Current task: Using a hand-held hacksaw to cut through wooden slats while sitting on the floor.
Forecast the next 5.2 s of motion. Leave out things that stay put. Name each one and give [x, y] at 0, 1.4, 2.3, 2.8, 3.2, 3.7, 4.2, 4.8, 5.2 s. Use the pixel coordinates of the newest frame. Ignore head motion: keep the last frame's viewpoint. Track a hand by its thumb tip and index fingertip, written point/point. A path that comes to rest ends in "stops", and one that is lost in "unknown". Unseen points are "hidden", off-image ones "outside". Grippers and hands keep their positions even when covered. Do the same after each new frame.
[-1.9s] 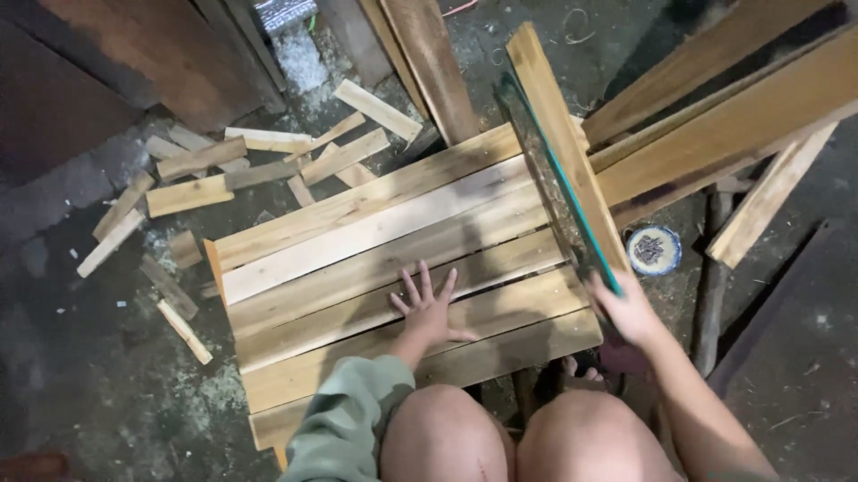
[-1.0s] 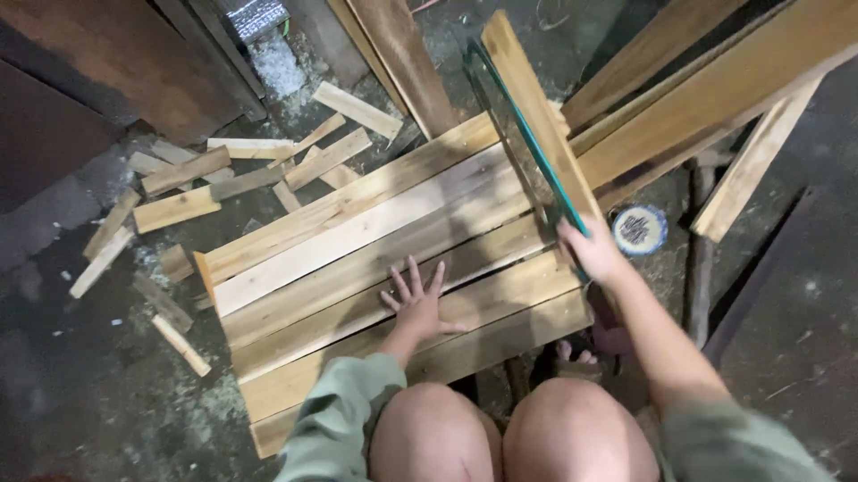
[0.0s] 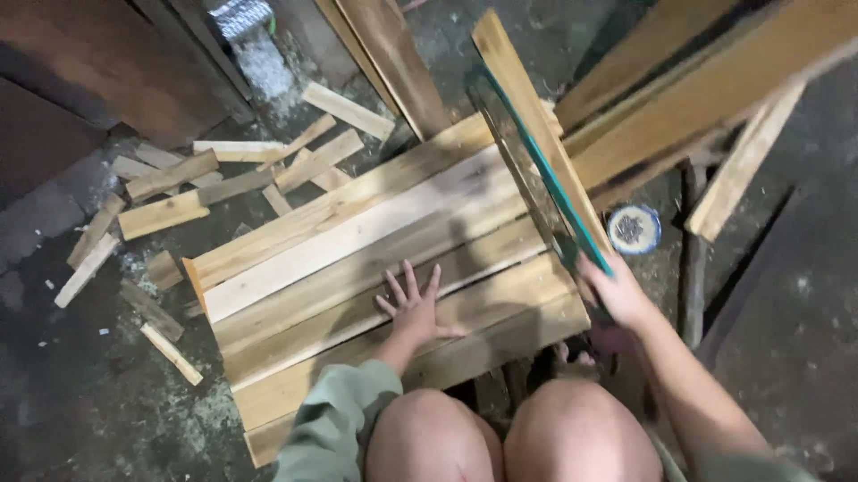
green-framed hacksaw: [546, 179] [539, 160] [516, 136] [550, 169] [507, 116] [507, 121] [531, 145] [542, 174] [500, 114]
right hand: [576, 262]/[581, 288] [567, 240]/[571, 266] [540, 215]/[541, 228] [594, 244]/[599, 257] [529, 184]/[532, 201] [532, 196]/[535, 215] [554, 224]/[557, 245] [573, 262]/[573, 273] [526, 196]/[523, 205]

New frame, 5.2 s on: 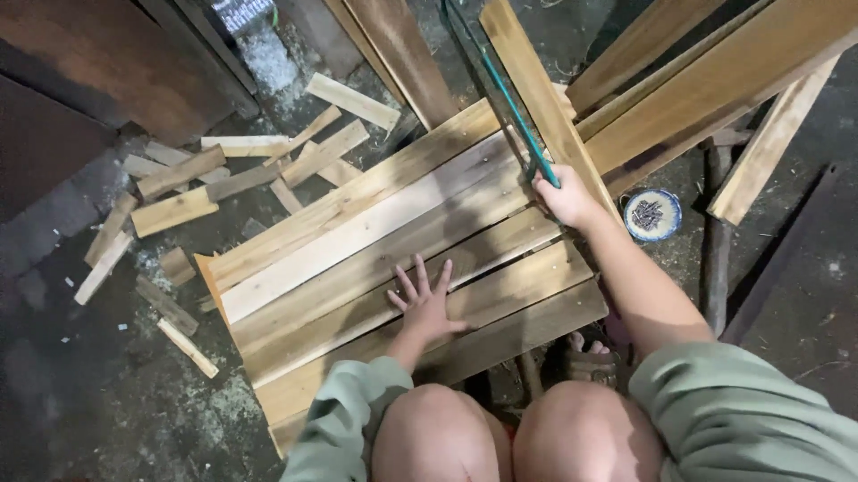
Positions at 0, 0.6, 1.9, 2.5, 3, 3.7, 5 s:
green-framed hacksaw: [507, 100] [544, 155] [557, 181] [551, 182] [556, 187] [526, 134] [550, 147]
right hand: [536, 185]/[533, 195] [580, 249]/[580, 264] [592, 283]/[595, 300] [584, 279]/[586, 297] [594, 298]/[587, 304] [558, 228]/[560, 239] [576, 249]/[579, 262]

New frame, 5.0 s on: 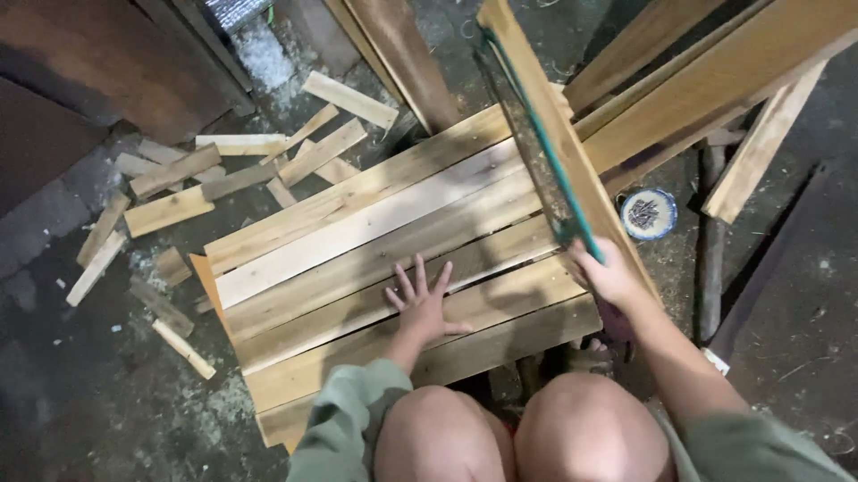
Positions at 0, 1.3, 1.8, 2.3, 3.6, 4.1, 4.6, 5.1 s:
green-framed hacksaw: [546, 147] [544, 143] [523, 118] [560, 182] [554, 177] [552, 177] [514, 139] [528, 151]
right hand: [571, 248]/[574, 261] [581, 229]/[580, 251] [551, 202]/[553, 217] [590, 280]/[593, 300] [596, 268]/[607, 290] [593, 269]/[601, 287] [539, 224]/[546, 234] [557, 242]/[564, 257]

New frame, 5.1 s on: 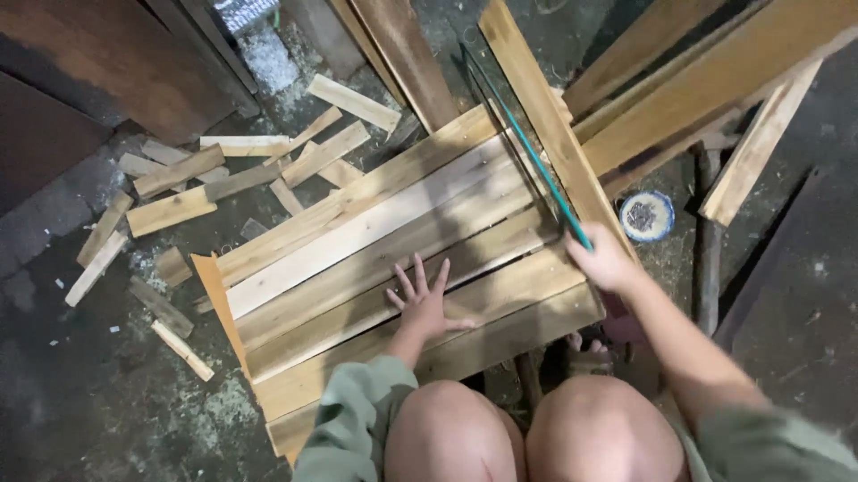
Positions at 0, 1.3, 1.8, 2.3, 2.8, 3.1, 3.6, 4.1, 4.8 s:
green-framed hacksaw: [531, 153] [500, 116] [536, 190] [519, 133] [499, 125] [547, 192] [530, 163] [535, 165] [518, 144]
right hand: [560, 243]/[567, 258] [522, 189]/[526, 196] [574, 284]/[576, 288] [541, 222]/[545, 235] [526, 201]/[532, 210] [580, 286]/[576, 286] [561, 250]/[565, 261] [571, 260]/[571, 264] [541, 232]/[545, 238]

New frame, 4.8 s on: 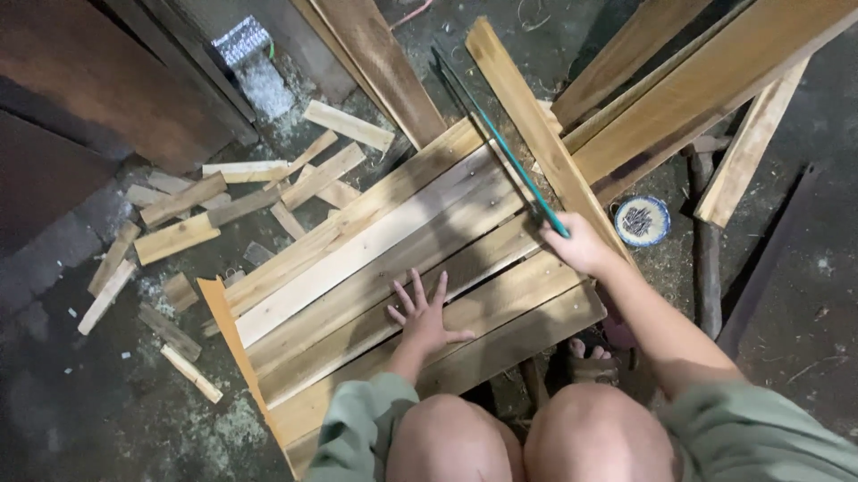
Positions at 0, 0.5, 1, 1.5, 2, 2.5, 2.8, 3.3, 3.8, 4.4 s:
green-framed hacksaw: [505, 153] [505, 151] [534, 195] [521, 162] [537, 194] [535, 187] stops
right hand: [535, 239]/[539, 244] [538, 234]/[539, 237] [574, 293]/[573, 296] [547, 254]/[547, 259] [578, 290]/[577, 292] [580, 276]/[585, 288] [581, 277]/[586, 291] [580, 278]/[589, 292] [569, 286]/[576, 293] [575, 284]/[572, 285]

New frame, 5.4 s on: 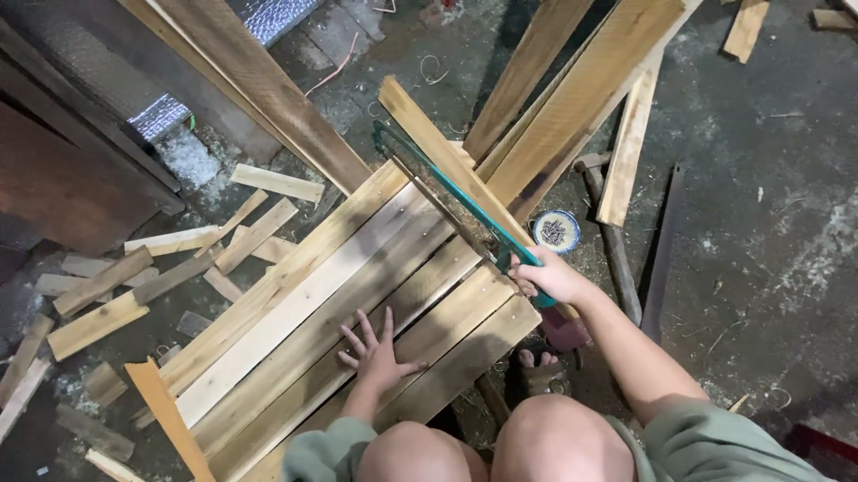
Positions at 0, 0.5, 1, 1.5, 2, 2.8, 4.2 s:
green-framed hacksaw: [463, 204] [461, 204] [460, 203] [467, 195] [446, 216] [458, 204] [431, 200]
right hand: [509, 275]/[514, 278] [508, 276]/[514, 278] [508, 277]/[512, 280] [515, 256]/[520, 256] [497, 289]/[506, 289] [506, 271]/[508, 277] [466, 267]/[475, 271]

